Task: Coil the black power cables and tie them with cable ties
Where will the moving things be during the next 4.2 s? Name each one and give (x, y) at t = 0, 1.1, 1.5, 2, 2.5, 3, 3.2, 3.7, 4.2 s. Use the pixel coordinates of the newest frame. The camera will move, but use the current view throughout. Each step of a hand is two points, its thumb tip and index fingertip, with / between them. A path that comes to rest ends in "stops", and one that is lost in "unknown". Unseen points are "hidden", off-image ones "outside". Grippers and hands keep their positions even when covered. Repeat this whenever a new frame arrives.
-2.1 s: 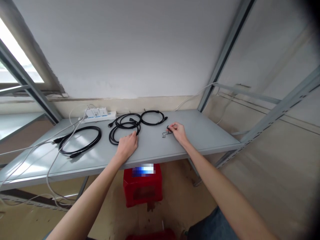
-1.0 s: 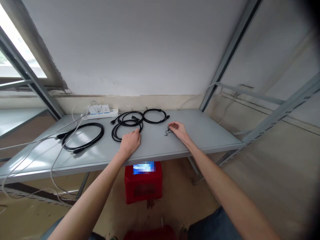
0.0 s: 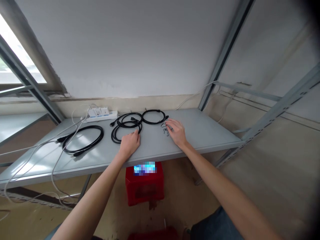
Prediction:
black twist tie: (163, 125) (150, 126) (139, 129) (140, 131) hidden hidden hidden hidden hidden
left hand: (138, 135)/(137, 136) (138, 135)/(137, 136) (138, 135)/(138, 134) (139, 137)/(139, 132) (140, 141)/(146, 130) (140, 141)/(147, 131) (140, 142)/(148, 131) stops
right hand: (168, 125)/(164, 126) (158, 129)/(149, 124) (145, 132)/(135, 128) (146, 132)/(138, 130) (145, 133)/(141, 134) (145, 134)/(142, 134) (145, 134)/(143, 135) stops

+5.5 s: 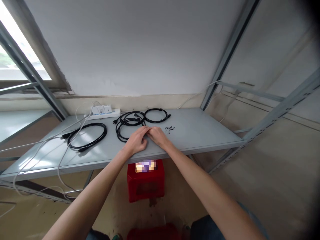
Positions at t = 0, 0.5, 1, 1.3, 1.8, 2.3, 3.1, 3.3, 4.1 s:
left hand: (143, 140)/(153, 130) (143, 135)/(141, 135) (144, 134)/(139, 135) (145, 134)/(140, 134) (144, 135)/(143, 123) (142, 132)/(142, 130) (141, 132)/(139, 132) (140, 132)/(140, 130) (142, 134)/(140, 136)
right hand: (147, 133)/(147, 135) (149, 130)/(146, 128) (147, 129)/(147, 130) (146, 129)/(146, 132) (145, 129)/(146, 132) (145, 130)/(145, 130) (146, 132)/(145, 134) stops

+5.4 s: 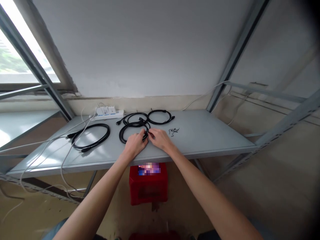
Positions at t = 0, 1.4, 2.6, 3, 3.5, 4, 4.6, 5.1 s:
right hand: (150, 133)/(151, 136) (151, 133)/(152, 136) (152, 130)/(150, 130) (152, 131)/(146, 125) (149, 132)/(149, 135) (149, 132)/(149, 135) (151, 131)/(148, 133) (150, 133)/(150, 136)

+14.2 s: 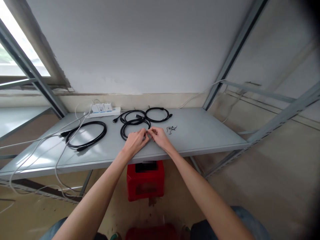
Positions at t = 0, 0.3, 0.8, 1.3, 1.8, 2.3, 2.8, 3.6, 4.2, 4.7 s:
right hand: (147, 130)/(148, 135) (147, 130)/(148, 135) (147, 130)/(148, 135) (149, 131)/(148, 135) (148, 134)/(146, 135) (149, 135)/(149, 138) (149, 131)/(151, 137) (150, 132)/(149, 135) (153, 135)/(148, 135) (150, 133)/(149, 136)

